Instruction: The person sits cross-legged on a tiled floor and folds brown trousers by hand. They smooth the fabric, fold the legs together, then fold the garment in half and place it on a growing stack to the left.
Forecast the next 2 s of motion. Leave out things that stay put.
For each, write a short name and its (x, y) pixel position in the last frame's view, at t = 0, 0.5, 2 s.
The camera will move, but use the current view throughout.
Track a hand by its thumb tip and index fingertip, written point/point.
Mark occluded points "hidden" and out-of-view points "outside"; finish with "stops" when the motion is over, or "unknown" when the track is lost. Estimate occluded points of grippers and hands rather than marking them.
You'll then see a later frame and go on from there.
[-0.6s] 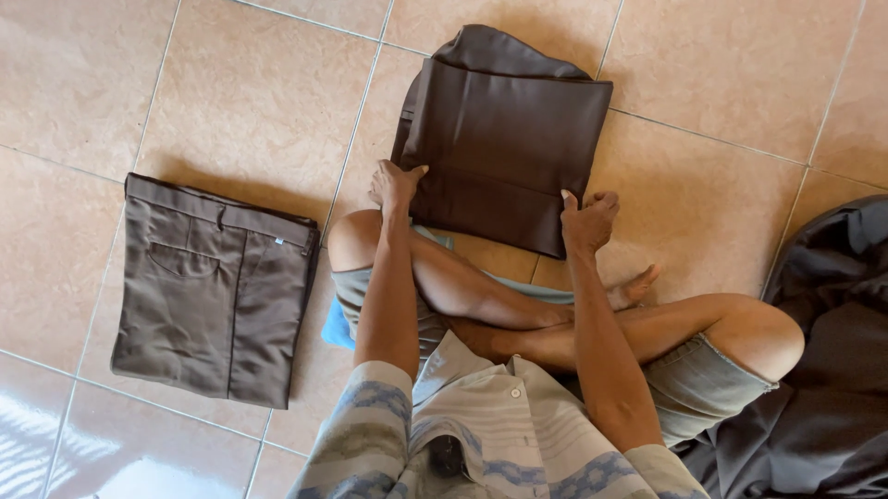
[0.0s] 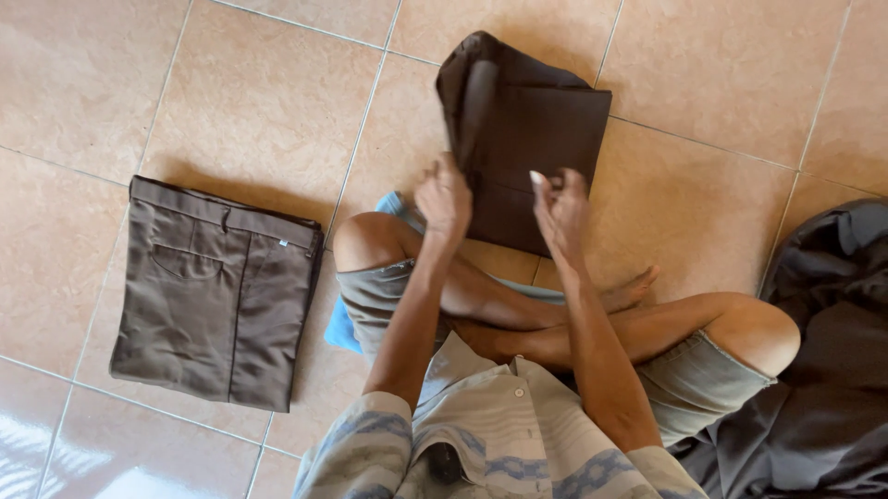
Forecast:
dark brown folded trousers: (522, 141) (541, 149) (487, 146)
left hand: (454, 175)/(444, 157) (553, 287)/(550, 276) (519, 210)/(487, 183)
right hand: (537, 175)/(561, 172) (496, 154)/(503, 142) (549, 175)/(564, 180)

